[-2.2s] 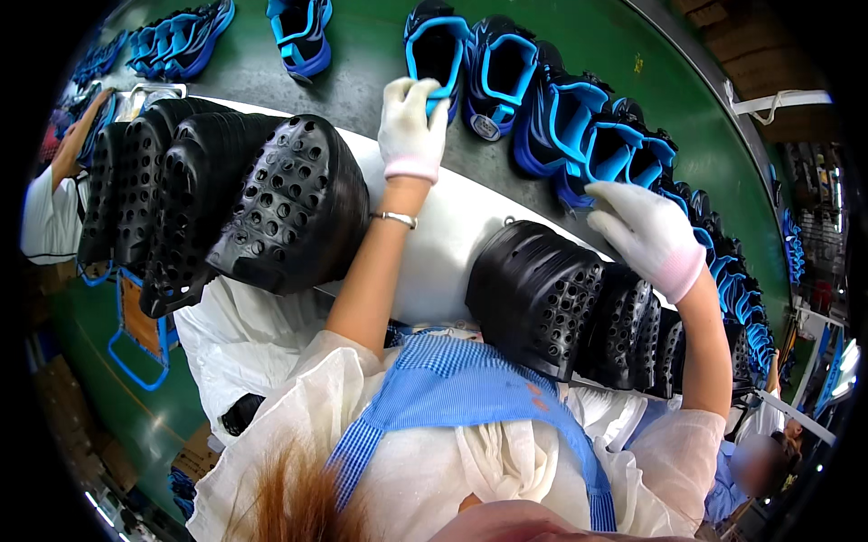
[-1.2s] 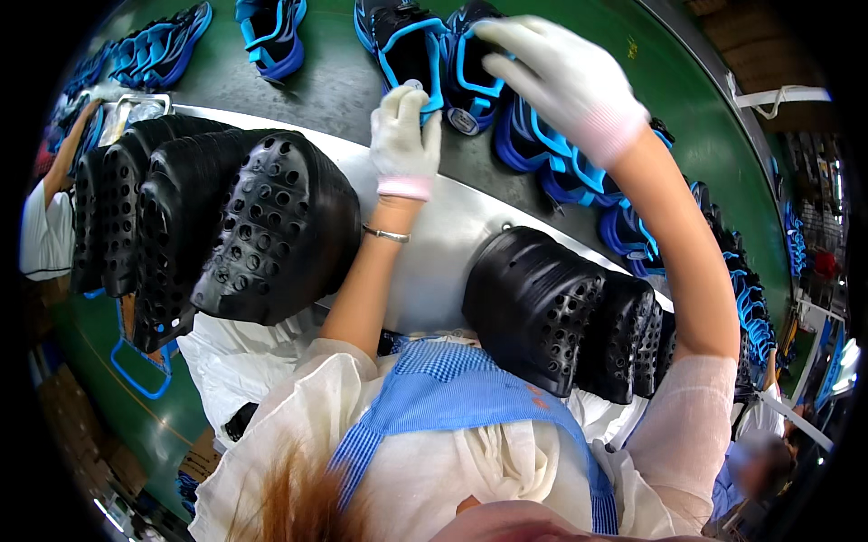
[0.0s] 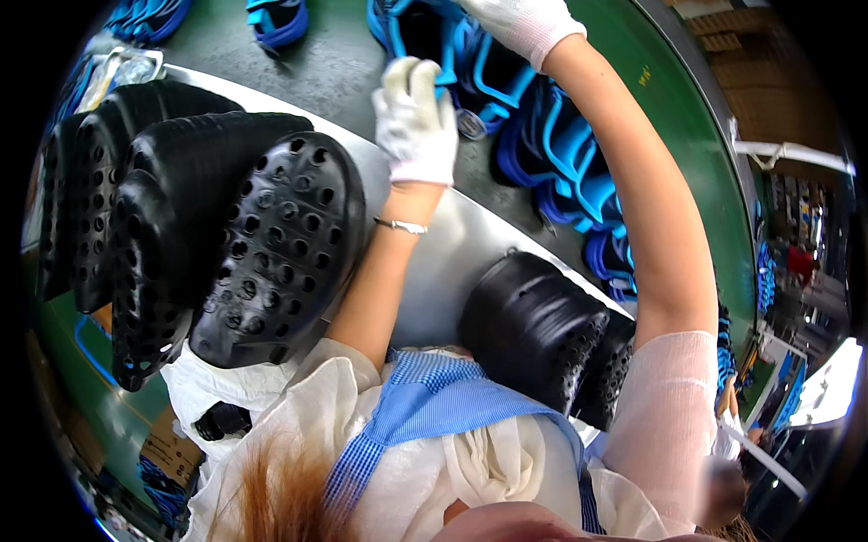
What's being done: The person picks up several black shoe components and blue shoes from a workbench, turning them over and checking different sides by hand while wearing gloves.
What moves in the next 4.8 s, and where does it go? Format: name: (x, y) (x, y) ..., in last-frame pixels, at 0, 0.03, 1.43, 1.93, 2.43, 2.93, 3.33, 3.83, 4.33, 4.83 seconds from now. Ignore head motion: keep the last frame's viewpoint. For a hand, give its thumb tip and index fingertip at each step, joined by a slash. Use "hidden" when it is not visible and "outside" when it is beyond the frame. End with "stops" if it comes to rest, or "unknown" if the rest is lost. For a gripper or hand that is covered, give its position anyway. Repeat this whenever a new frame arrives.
black perforated shoe insert: (580, 359) (580, 359) (559, 361) (583, 407) (530, 209) (551, 120) hidden hidden hidden hidden
black and blue sneaker: (414, 34) (406, 37) (322, 28) stops
black and blue sneaker: (494, 75) (494, 75) (511, 154) (517, 103) (517, 103) (503, 76) (496, 93) (470, 64) (451, 58) (444, 55)
left hand: (443, 98)/(435, 70) (426, 89)/(411, 61) (511, 169)/(506, 128) (573, 213)/(580, 195) (497, 128)/(521, 116) (522, 58)/(499, 39) (492, 62)/(478, 42) (514, 143)/(493, 124) (493, 136)/(471, 131) (449, 98)/(429, 91)
right hand: outside outside (535, 398)/(562, 375) (574, 431)/(603, 404) (554, 275)/(570, 217) (571, 145)/(597, 150) (511, 94)/(533, 102) (473, 72)/(485, 69) (469, 66)/(471, 66) (596, 171)/(587, 156)

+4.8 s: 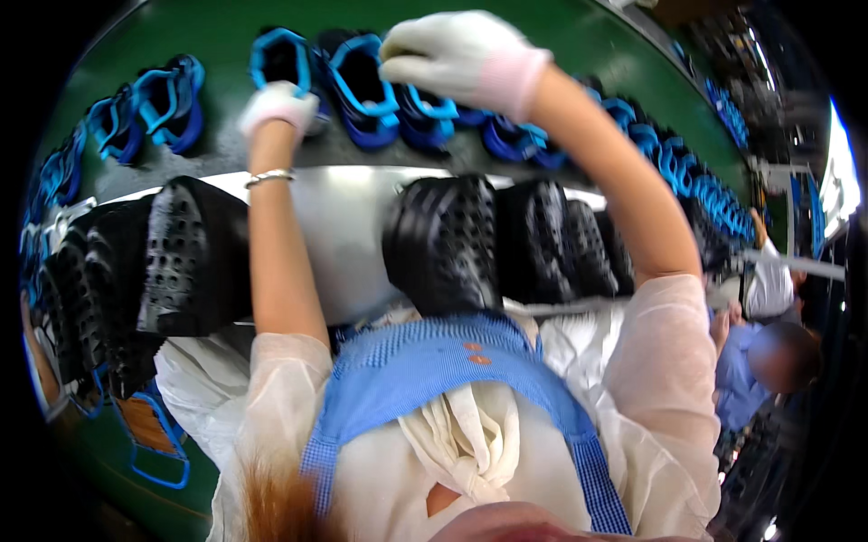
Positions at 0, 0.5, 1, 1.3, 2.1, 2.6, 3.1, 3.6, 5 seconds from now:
black perforated shoe insert: (545, 241) (546, 240) (577, 235) (438, 182) (366, 100) (331, 66) hidden hidden hidden
black and blue sneaker: (285, 70) (240, 91) stops
black and blue sneaker: (359, 88) (359, 88) (359, 88) (359, 88) (359, 88) (308, 77) (305, 78) (299, 73) (268, 80)
black and blue sneaker: (427, 108) (427, 108) (427, 108) (427, 108) (427, 108) (427, 108) hidden hidden (367, 73)
left hand: (302, 99)/(290, 103) (338, 109)/(332, 96) (385, 118)/(385, 98) (402, 145)/(468, 122) (349, 88)/(367, 96) (359, 113)/(348, 97) (354, 107)/(340, 113) (346, 109)/(333, 118) (407, 104)/(371, 59)
right hand: (388, 68)/(392, 66) (565, 304)/(575, 242) (589, 307)/(602, 231) (502, 261)/(485, 171) (390, 104)/(421, 98) (333, 57)/(378, 52) (318, 80)/(324, 75) (314, 82)/(314, 76) (449, 122)/(469, 113)

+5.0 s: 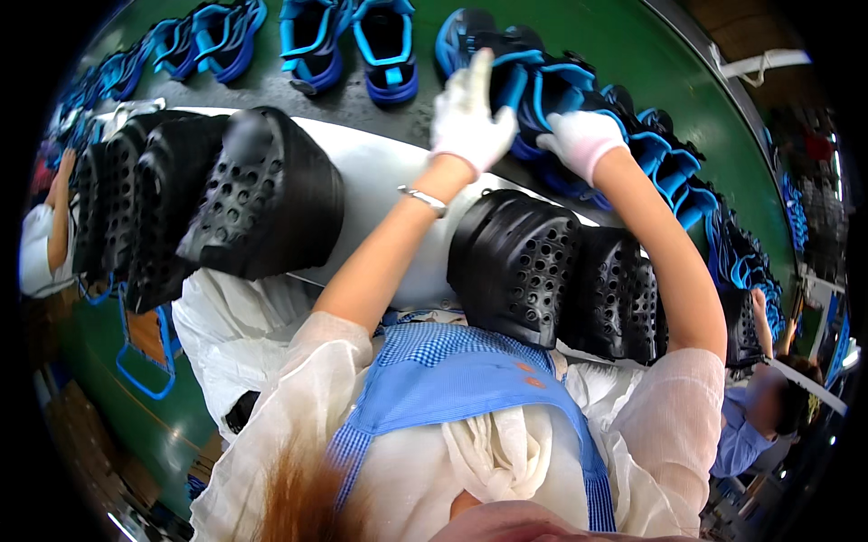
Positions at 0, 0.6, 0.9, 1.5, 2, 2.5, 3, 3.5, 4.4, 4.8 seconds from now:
black perforated shoe insert: (743, 325) (743, 325) (743, 325) (736, 328) (744, 333) (590, 153) (442, 109) hidden hidden hidden
black and blue sneaker: (477, 68) (459, 56) (461, 63) (441, 51) (441, 51) (441, 51) (441, 51) (423, 50) (414, 44) (378, 32)
left hand: (506, 111)/(482, 55) (485, 84)/(442, 60) (458, 77)/(444, 52) (422, 67)/(402, 58) (405, 85)/(401, 72) (498, 48)/(536, 68) (401, 54)/(419, 67) (448, 105)/(444, 90) (442, 95)/(424, 102) (393, 58)/(374, 50)
right hand: (541, 142)/(562, 139) (713, 289)/(720, 270) (761, 376)/(770, 363) (741, 354)/(753, 337) (743, 368)/(756, 346) (651, 236)/(674, 175) (445, 124)/(485, 121) (436, 57)/(460, 61) (426, 55)/(427, 51) (755, 219)/(752, 204)

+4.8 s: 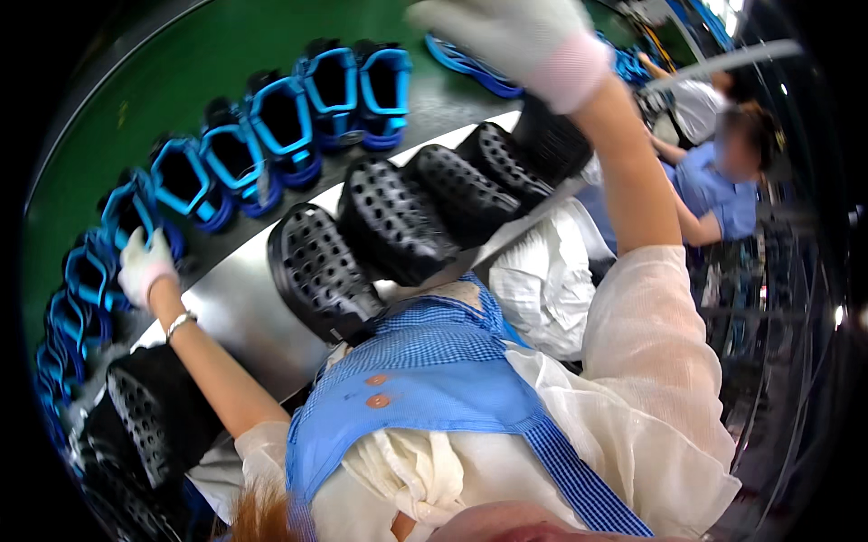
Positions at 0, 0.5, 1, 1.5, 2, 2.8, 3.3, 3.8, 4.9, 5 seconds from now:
black perforated shoe insert: (584, 106) (584, 106) (580, 106) (588, 111) (494, 44) (165, 230) (147, 202) hidden hidden hidden
black and blue sneaker: (136, 217) (100, 282) stops
black and blue sneaker: (190, 183) (190, 183) (190, 183) (190, 183) (190, 183) (190, 183) (162, 197) (165, 191) (133, 233) (133, 233)
black and blue sneaker: (240, 160) (240, 160) (240, 160) (240, 160) (240, 160) (240, 160) (240, 160) hidden (181, 197) (188, 179)
left hand: (155, 225)/(144, 231) (203, 190)/(191, 205) (191, 207)/(172, 204) (187, 210)/(164, 206) (164, 204)/(151, 187) (158, 226)/(171, 209) (194, 220)/(166, 221) (194, 226)/(165, 225) (209, 221)/(192, 218) (218, 208)/(200, 206)
right hand: (422, 21)/(420, 15) (612, 129)/(610, 113) (593, 139)/(595, 117) (611, 142)/(614, 124) (543, 82)/(547, 30) (184, 235)/(207, 197) (146, 191)/(174, 156) (169, 200)/(166, 196) (471, 13)/(466, 4) (580, 35)/(573, 25)

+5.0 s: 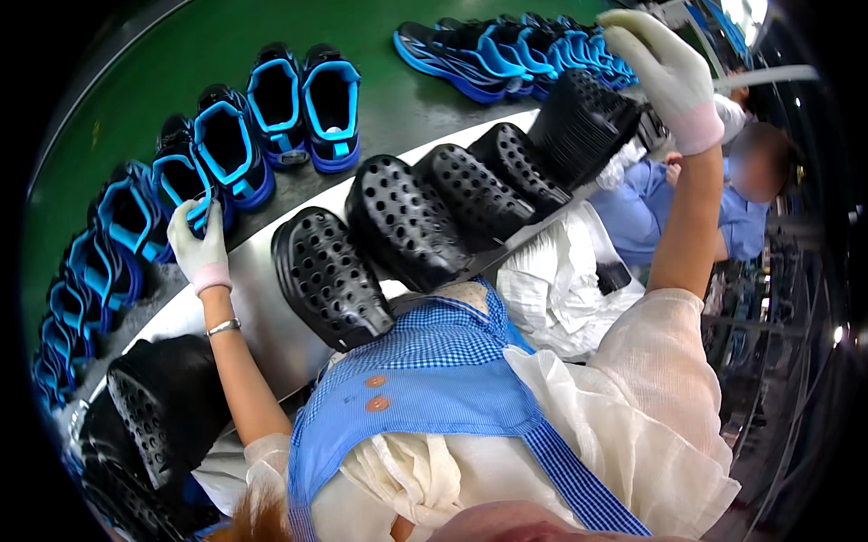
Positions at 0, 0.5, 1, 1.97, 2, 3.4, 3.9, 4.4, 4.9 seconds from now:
black perforated shoe insert: (599, 102) (596, 105) (605, 103) (199, 247) (198, 244) hidden hidden hidden hidden
black and blue sneaker: (133, 214) (133, 214) (133, 214) (133, 214) (133, 214) (133, 214) (133, 214) (133, 214) (113, 256)
black and blue sneaker: (186, 173) (194, 158) (194, 158) (194, 158) (194, 158) (181, 181) (174, 184) (149, 200) (136, 192)
black and blue sneaker: (231, 146) (231, 146) (231, 146) (231, 146) (231, 146) hidden (210, 169) (191, 163) (198, 151)
left hand: (216, 204)/(198, 202) (219, 200)/(193, 181) (201, 216)/(185, 203) (136, 246)/(155, 227) (137, 240)/(158, 222) (221, 192)/(219, 205) (184, 184)/(182, 204) (164, 190)/(167, 212) (133, 208)/(114, 216)
right hand: (609, 36)/(601, 24) (623, 122)/(621, 93) (639, 108)/(637, 88) (199, 278)/(212, 230) (200, 272)/(216, 227) (184, 164)/(181, 163) (167, 158)/(184, 142) (206, 169)/(208, 153) (222, 193)/(236, 163)

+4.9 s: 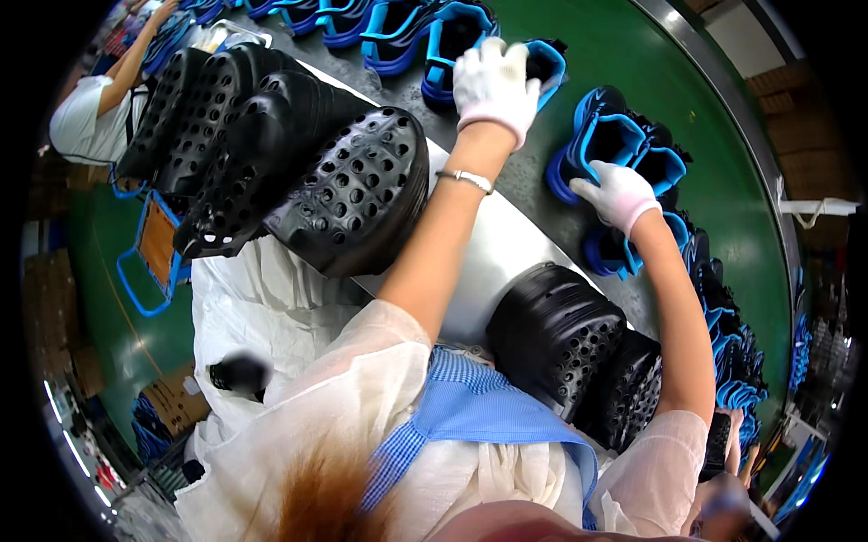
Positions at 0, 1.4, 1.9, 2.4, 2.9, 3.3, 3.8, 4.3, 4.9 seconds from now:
black and blue sneaker: (452, 54) (478, 89) (454, 70) stops
black and blue sneaker: (536, 75) (553, 105) (544, 115) (554, 134) (537, 109) (560, 141) (550, 141) (535, 120) (532, 114)
black and blue sneaker: (597, 142) (628, 179) (624, 171) (608, 163) stops
left hand: (536, 86)/(518, 60) (567, 145)/(556, 107) (555, 174)/(564, 137) (556, 176)/(559, 143) (546, 159)/(541, 137) (573, 215)/(576, 189) (538, 186)/(542, 161) (548, 162)/(537, 138) (546, 155)/(534, 132)
right hand: (573, 186)/(595, 185) (613, 220)/(628, 220) (617, 212)/(633, 209) (475, 46)/(462, 23) (547, 48)/(551, 45) (586, 175)/(586, 166) (587, 157)/(586, 151) (742, 485)/(757, 472) (709, 467)/(730, 450)

